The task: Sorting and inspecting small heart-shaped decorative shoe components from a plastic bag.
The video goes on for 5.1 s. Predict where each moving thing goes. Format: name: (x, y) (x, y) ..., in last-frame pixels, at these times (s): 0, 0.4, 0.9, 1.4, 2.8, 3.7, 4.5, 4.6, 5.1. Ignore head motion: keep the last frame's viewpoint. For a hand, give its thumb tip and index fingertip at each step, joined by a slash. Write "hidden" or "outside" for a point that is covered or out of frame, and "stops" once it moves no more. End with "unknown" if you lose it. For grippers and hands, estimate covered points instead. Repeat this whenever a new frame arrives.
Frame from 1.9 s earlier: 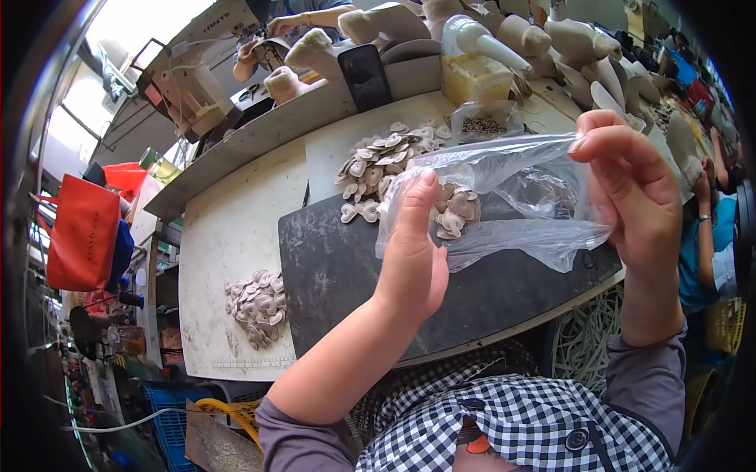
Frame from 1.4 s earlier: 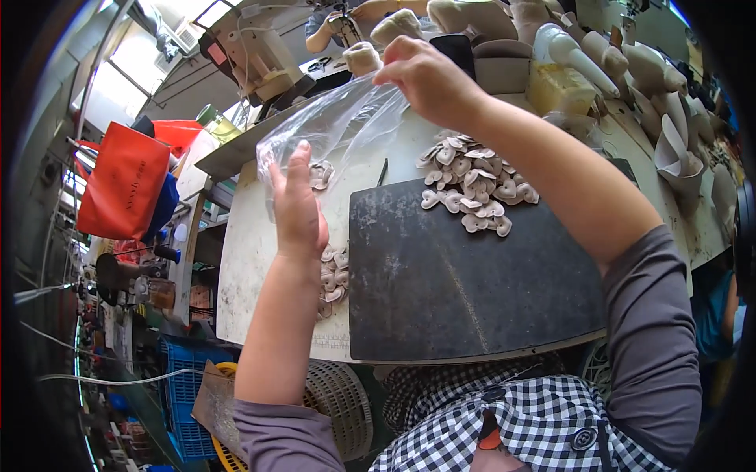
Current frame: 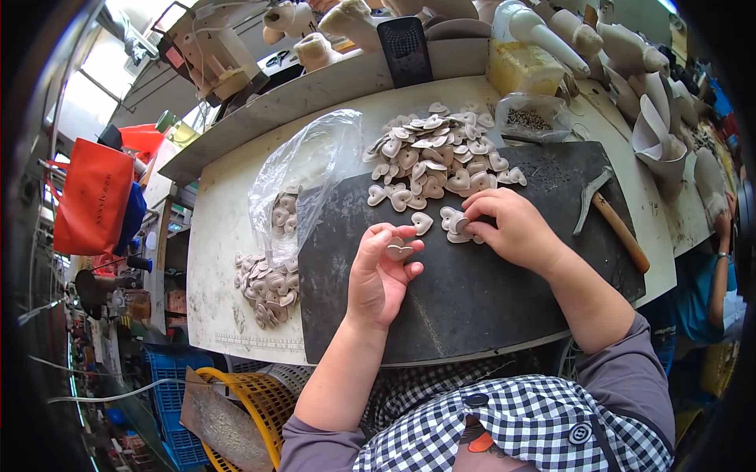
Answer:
bunch of beige heart pieces: (399, 250) (428, 244) (407, 249) (378, 244) (408, 249) (375, 242) (385, 245) (387, 243) (377, 233)
beige heart piece: (470, 230) (456, 235) hidden hidden hidden hidden hidden hidden hidden
beige heart piece: (422, 222) (422, 222) (422, 222) (422, 222) (441, 231) hidden hidden hidden hidden
left hand: (391, 233)/(395, 230) (458, 247)/(445, 223) (440, 245)/(429, 232) (380, 227)/(368, 226) (443, 250)/(431, 228) (403, 226)/(395, 219) (406, 234)/(399, 225) (407, 234)/(400, 224) (394, 224)/(385, 225)
right hand: (471, 225)/(473, 218) (471, 243)/(471, 225) (469, 245)/(475, 227) (448, 227)/(446, 204) (451, 231)/(451, 217) (432, 192)/(429, 181) (447, 209)/(433, 196) (450, 204)/(437, 192) (445, 217)/(442, 207)

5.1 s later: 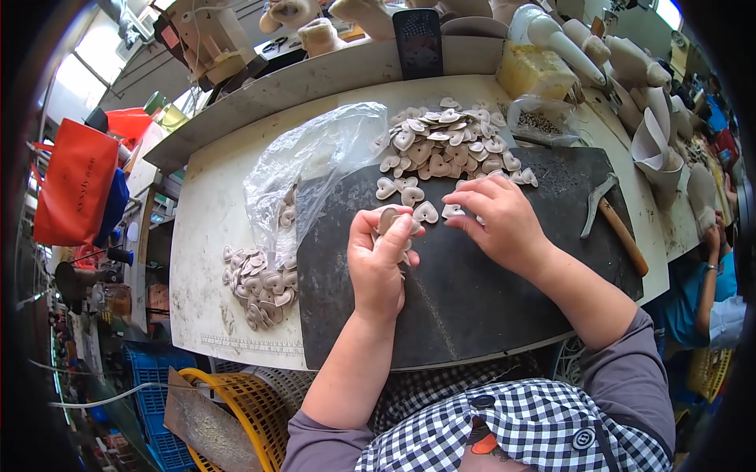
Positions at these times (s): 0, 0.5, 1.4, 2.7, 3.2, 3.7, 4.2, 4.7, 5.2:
bunch of beige heart pieces: (391, 229) (374, 235) (375, 232) (435, 244) (414, 248) (432, 250) (436, 252) (430, 247) (409, 231)
beige heart piece: (454, 212) (423, 257) (430, 273) hidden hidden hidden hidden hidden hidden
beige heart piece: hidden hidden (484, 214) (466, 222) hidden hidden hidden hidden hidden
small stack of beige heart pieces: hidden hidden hidden hidden (485, 229) (493, 229) (495, 228) (459, 236) hidden
left hand: (410, 219)/(399, 220) (404, 222)/(391, 212) (404, 223)/(397, 208) (468, 249)/(454, 221) (420, 231)/(412, 221) (453, 248)/(443, 240) (467, 257)/(454, 247) (460, 250)/(449, 240) (418, 221)/(411, 216)
right hand: (460, 214)/(458, 203) (433, 239)/(433, 229) (441, 280)/(432, 260) (466, 229)/(464, 217) (491, 221)/(489, 186) (496, 249)/(492, 224) (492, 247)/(496, 227) (467, 258)/(465, 228) (463, 197)/(462, 193)

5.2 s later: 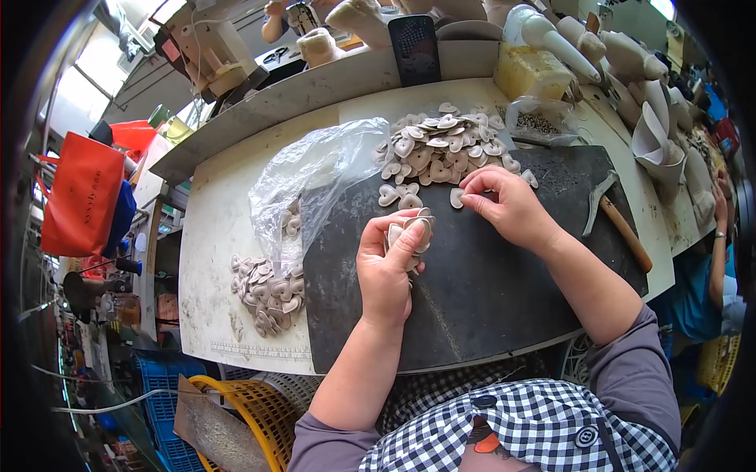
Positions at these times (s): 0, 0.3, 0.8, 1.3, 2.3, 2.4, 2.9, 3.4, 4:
clear plastic bag of heart pieces: (310, 182) (310, 182) (310, 182) (310, 182) (285, 149) (284, 168) stops
bunch of beige heart pieces: (410, 236) (423, 242) (397, 243) (394, 240) hidden hidden hidden hidden hidden
bunch of beige heart pieces: hidden hidden hidden hidden hidden hidden (397, 211) (339, 206) (383, 211)
beige heart piece: (457, 197) (457, 197) (456, 207) (413, 225) hidden hidden hidden hidden hidden
beige heart piece: hidden (409, 203) (409, 203) (409, 203) (413, 210) (415, 210) (446, 200) hidden hidden
left hand: (418, 227)/(412, 222) (436, 235)/(430, 228) (416, 232)/(415, 227) (415, 235)/(406, 234) (318, 159)/(309, 148) (379, 195)/(363, 179) (407, 213)/(396, 212) (318, 186)/(339, 182) (381, 193)/(371, 205)
right hand: (463, 201)/(462, 196) (451, 229)/(444, 224) (465, 215)/(461, 199) (445, 261)/(436, 219) (431, 216)/(424, 205) (437, 219)/(430, 205) (450, 198)/(443, 189) (402, 205)/(394, 189) (413, 182)/(403, 146)

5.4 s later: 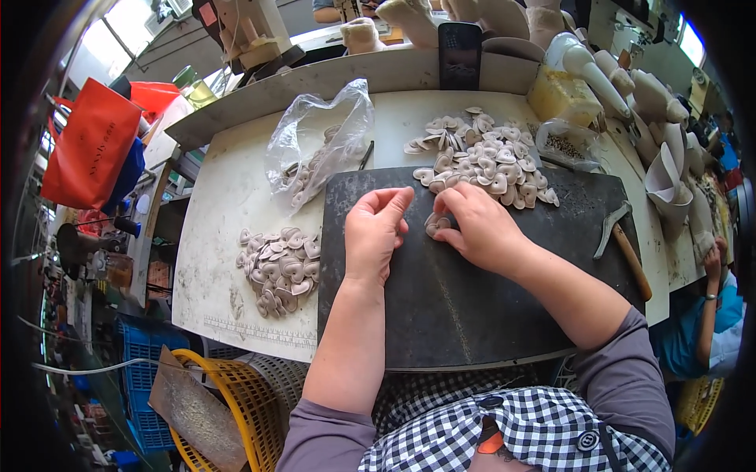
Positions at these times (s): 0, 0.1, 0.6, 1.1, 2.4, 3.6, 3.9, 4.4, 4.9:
bunch of beige heart pieces: (403, 217) (402, 217) (404, 223) (433, 222) (406, 211) (437, 226) (438, 231) (408, 214) (429, 223)
small stack of beige heart pieces: (437, 224) (451, 232) hidden hidden hidden hidden hidden hidden hidden
beige heart piece: hidden hidden hidden hidden (466, 228) (481, 233) hidden hidden hidden
left hand: (413, 193)/(406, 196) (439, 213)/(426, 210) (406, 196)/(403, 200) (467, 215)/(462, 206) (395, 186)/(408, 187) (471, 239)/(458, 220) (472, 243)/(460, 229) (422, 198)/(411, 189) (451, 211)/(438, 209)
right hand: (442, 232)/(443, 211) (452, 240)/(459, 222) (445, 191)/(449, 179) (506, 187)/(494, 174) (484, 211)/(479, 184) (483, 244)/(483, 225) (480, 243)/(478, 212) (490, 226)/(494, 211) (505, 227)/(516, 206)

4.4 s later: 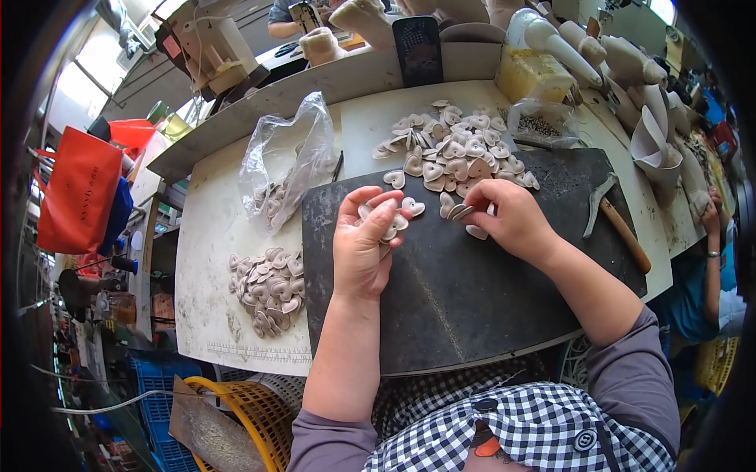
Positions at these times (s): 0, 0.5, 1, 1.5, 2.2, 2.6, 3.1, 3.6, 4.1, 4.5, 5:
bunch of beige heart pieces: (382, 221) (402, 226) (436, 245) (435, 239) (436, 238) (426, 232) (291, 160) hidden hidden hidden hidden
bunch of beige heart pieces: hidden hidden hidden hidden hidden hidden hidden hidden (453, 237) (444, 239) (432, 241)
beige heart piece: (477, 231) (477, 231) (480, 217) (455, 225) hidden hidden hidden hidden hidden hidden hidden
left hand: (392, 203)/(382, 194) (422, 211)/(410, 211) (458, 239)/(451, 207) (444, 228)/(446, 210) (455, 235)/(447, 212) (437, 217)/(433, 206) (312, 162)/(297, 154) (429, 211)/(404, 181) (462, 240)/(455, 224) (446, 206)/(437, 192) (423, 199)/(430, 200)
right hand: (470, 219)/(472, 203) (485, 219)/(494, 196) (490, 226)/(488, 214) (477, 236)/(471, 203) (470, 207)/(471, 205) (459, 228)/(454, 212) (455, 228)/(447, 212) (454, 218)/(452, 199) (473, 178)/(474, 162) (481, 186)/(480, 179) (471, 193)/(478, 176)

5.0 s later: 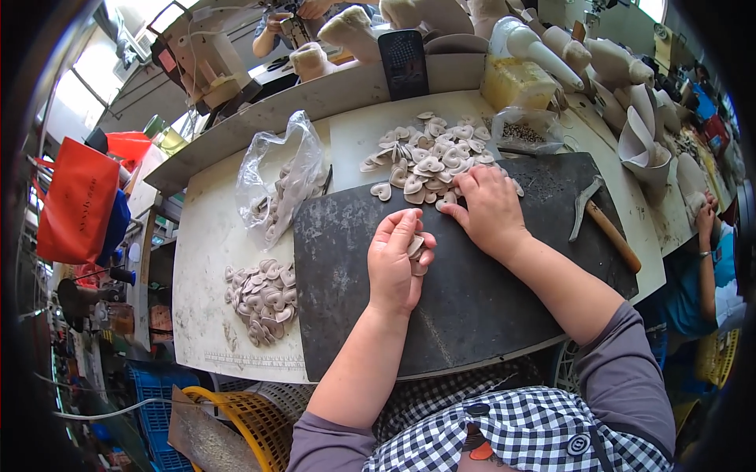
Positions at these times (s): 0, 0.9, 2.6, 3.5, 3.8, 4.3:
bunch of beige heart pieces: (416, 251) (421, 242) (435, 245) (425, 247) (418, 242) (431, 241)
beige heart piece: hidden hidden (486, 198) (474, 222) hidden hidden
left hand: (405, 211)/(413, 212) (449, 228)/(444, 216) (459, 236)/(455, 229) (465, 244)/(450, 226) (447, 230)/(429, 235) (459, 236)/(446, 226)
right hand: (454, 204)/(460, 186) (489, 198)/(489, 183) (487, 232)/(480, 224) (468, 235)/(472, 226) (463, 177)/(454, 162) (469, 223)/(463, 215)

